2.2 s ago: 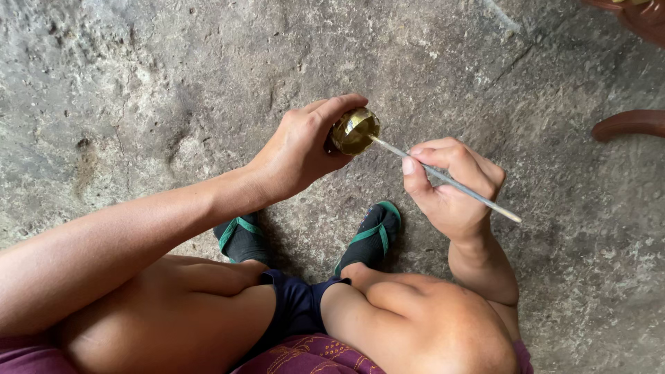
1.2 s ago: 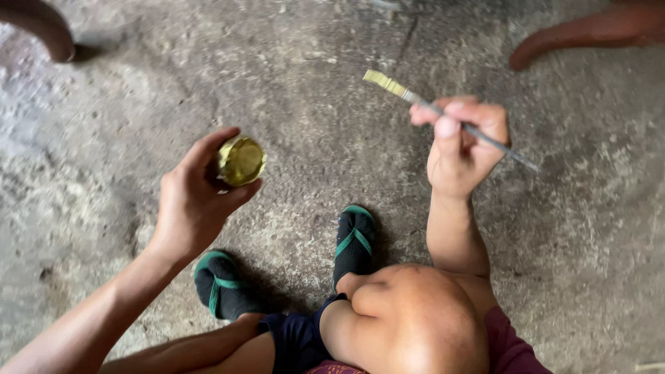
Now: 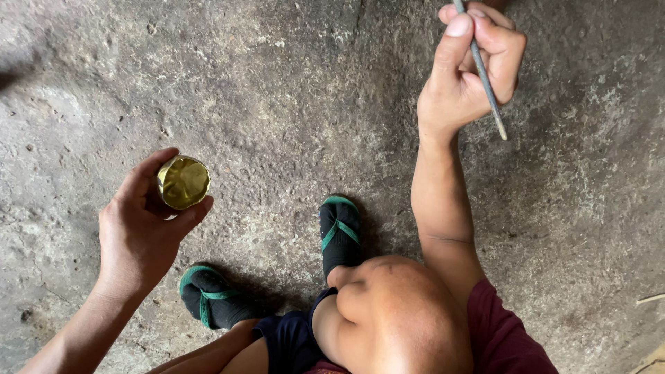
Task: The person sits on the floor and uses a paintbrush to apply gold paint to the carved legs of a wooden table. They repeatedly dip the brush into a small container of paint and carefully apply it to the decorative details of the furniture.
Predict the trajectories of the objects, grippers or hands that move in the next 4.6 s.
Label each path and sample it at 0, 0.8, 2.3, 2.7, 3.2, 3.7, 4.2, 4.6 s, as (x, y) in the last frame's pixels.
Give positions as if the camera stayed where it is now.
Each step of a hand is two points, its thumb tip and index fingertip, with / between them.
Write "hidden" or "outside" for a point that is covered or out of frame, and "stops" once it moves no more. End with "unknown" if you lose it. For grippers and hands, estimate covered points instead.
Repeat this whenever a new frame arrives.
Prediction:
small cup of gold paint: (182, 182) (179, 184) (179, 187) (194, 173) (193, 178) (192, 179) (187, 176) (185, 178)
thin grey paintbrush: (469, 36) (462, 43) (465, 52) (371, 142) (271, 200) (293, 166) (328, 119) (475, 32)
left hand: (206, 203)/(170, 153) (203, 204)/(166, 154) (201, 207)/(165, 157) (213, 194)/(179, 143) (213, 192)/(174, 146) (212, 196)/(173, 149) (207, 195)/(167, 144) (209, 197)/(176, 147)
right hand: (462, 20)/(469, 27) (453, 22)/(460, 31) (461, 29)/(462, 47) (365, 146)/(380, 129) (238, 192)/(245, 188) (256, 164)/(276, 162) (323, 118)/(318, 111) (474, 30)/(479, 30)

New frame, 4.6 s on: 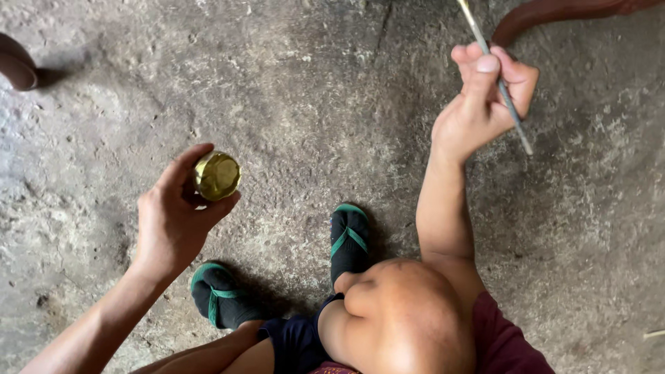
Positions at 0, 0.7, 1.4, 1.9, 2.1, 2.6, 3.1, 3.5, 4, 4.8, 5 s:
small cup of gold paint: (215, 176) (212, 176) (212, 177) (210, 176) (211, 176) (210, 176) (214, 176) (212, 177) (230, 165) (229, 168) (235, 163)
thin grey paintbrush: (490, 62) (490, 60) (482, 70) (478, 70) (482, 66) (490, 66) (483, 75) (494, 65) (385, 167) (339, 151) (357, 144)
left hand: (234, 196)/(210, 147) (230, 196)/(204, 148) (228, 196)/(202, 147) (228, 196)/(203, 147) (228, 197)/(202, 148) (226, 195)/(202, 146) (231, 196)/(205, 147) (228, 197)/(203, 148) (242, 189)/(218, 138) (245, 186)/(218, 133) (251, 186)/(223, 130)
right hand: (490, 60)/(494, 61) (490, 51)/(488, 58) (474, 54)/(482, 54) (472, 53)/(475, 61) (478, 51)/(479, 60) (484, 52)/(485, 61) (480, 70)/(490, 65) (491, 62)/(490, 63) (364, 170)/(377, 154) (316, 157)/(324, 148) (338, 149)/(343, 141)

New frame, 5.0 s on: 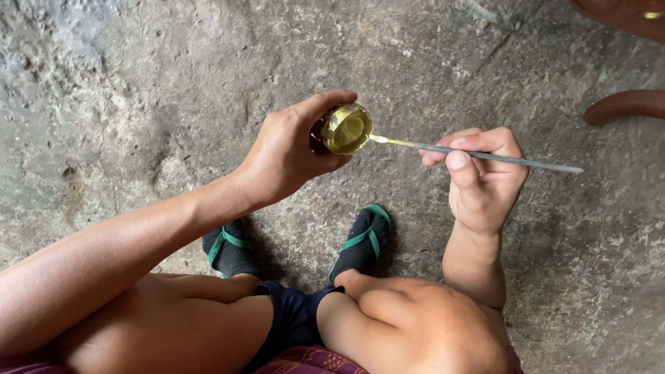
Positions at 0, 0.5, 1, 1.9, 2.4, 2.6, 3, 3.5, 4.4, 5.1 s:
small cup of gold paint: (345, 129) (354, 114) (346, 124) (339, 126) (338, 127) (339, 127) (336, 128) (335, 130) (336, 132) (375, 125)
thin grey paintbrush: (475, 155) (552, 143) (541, 131) (554, 127) (549, 141) (550, 135) (563, 133) (562, 138) (559, 136) (472, 194)
left hand: (348, 156)/(350, 94) (363, 156)/(358, 88) (356, 161)/(353, 98) (345, 159)/(347, 100) (344, 159)/(348, 100) (343, 159)/(347, 100) (341, 160)/(345, 101) (340, 161)/(343, 102) (340, 164)/(344, 106) (373, 148)/(386, 92)
right hand: (454, 153)/(460, 148) (544, 148)/(558, 143) (536, 128)/(547, 130) (547, 126)/(557, 126) (549, 136)/(549, 138) (551, 130)/(550, 132) (564, 130)/(561, 132) (564, 133)/(564, 133) (552, 127)/(570, 130) (438, 171)/(456, 169)

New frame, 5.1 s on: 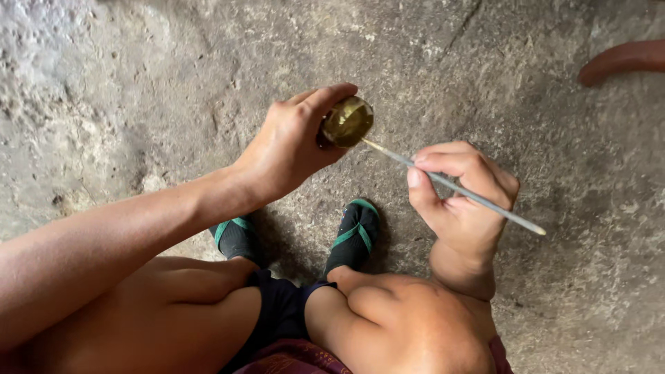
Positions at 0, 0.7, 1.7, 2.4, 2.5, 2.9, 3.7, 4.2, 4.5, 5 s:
small cup of gold paint: (347, 122) (341, 126) (340, 129) (336, 133) (336, 133) (335, 132) (333, 133) (332, 132) (331, 134) (342, 118)
thin grey paintbrush: (449, 183) (443, 160) (567, 118) (579, 121) (581, 115) (582, 114) (576, 123) (571, 110) (567, 116) (514, 150)
left hand: (348, 145)/(353, 87) (346, 149)/(348, 90) (346, 160)/(349, 99) (340, 159)/(344, 101) (340, 160)/(343, 102) (340, 159)/(343, 101) (338, 160)/(341, 102) (337, 159)/(342, 102) (336, 160)/(340, 102) (345, 149)/(348, 87)
right hand: (412, 162)/(429, 159) (407, 147)/(423, 143) (561, 112)/(576, 113) (583, 115)/(583, 124) (584, 112)/(582, 116) (585, 109)/(585, 114) (579, 114)/(579, 120) (574, 110)/(570, 114) (574, 112)/(568, 116) (512, 152)/(526, 146)

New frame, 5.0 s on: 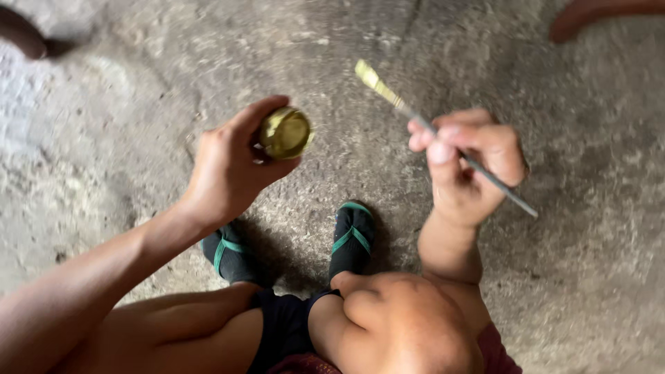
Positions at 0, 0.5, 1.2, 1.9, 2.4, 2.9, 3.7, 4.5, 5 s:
small cup of gold paint: (284, 133) (280, 131) (280, 126) (264, 134) (262, 135) (261, 135) (259, 136) (256, 139) (258, 142)
thin grey paintbrush: (444, 138) (371, 162) (402, 132) (494, 95) (490, 89) (501, 88) (504, 75) (513, 84) (510, 90)
left hand: (294, 162)/(282, 102) (289, 155)/(276, 95) (294, 153)/(274, 84) (280, 161)/(262, 98) (278, 162)/(261, 103) unknown
right hand: (441, 141)/(455, 131) (338, 151)/(351, 144) (395, 134)/(400, 122) (486, 94)/(500, 93) (480, 84)/(498, 82) (502, 85)/(502, 85) (508, 80)/(506, 76) (519, 77)/(507, 89) (516, 86)/(507, 94)

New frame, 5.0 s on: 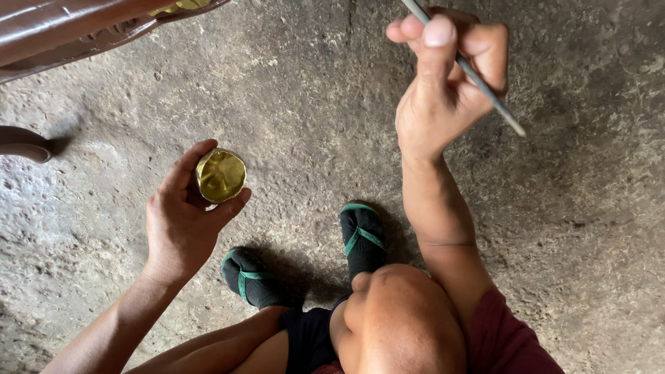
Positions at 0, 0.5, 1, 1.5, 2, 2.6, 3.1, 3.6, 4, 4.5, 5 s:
small cup of gold paint: (220, 176) (219, 176) (220, 177) (221, 179) (228, 161) (216, 171) (212, 163) (217, 166) stops
thin grey paintbrush: (439, 35) (415, 56) (407, 49) (403, 53) (349, 178) (287, 182) (323, 153) (420, 55) (418, 54) (416, 56) (445, 28)
left hand: (243, 194)/(210, 145) (243, 196)/(210, 147) (243, 196)/(211, 148) (244, 198)/(212, 150) (247, 187)/(209, 133) (238, 187)/(195, 141) (236, 182)/(187, 132) (240, 188)/(201, 134) (245, 187)/(210, 136) stops
right hand: (439, 30)/(442, 40) (402, 52)/(420, 46) (396, 46)/(411, 41) (395, 48)/(408, 41) (331, 177)/(343, 159) (249, 176)/(262, 165) (310, 165)/(317, 148) (412, 52)/(435, 52) (408, 40)/(426, 42) (405, 37)/(421, 38) (433, 36)/(455, 18)

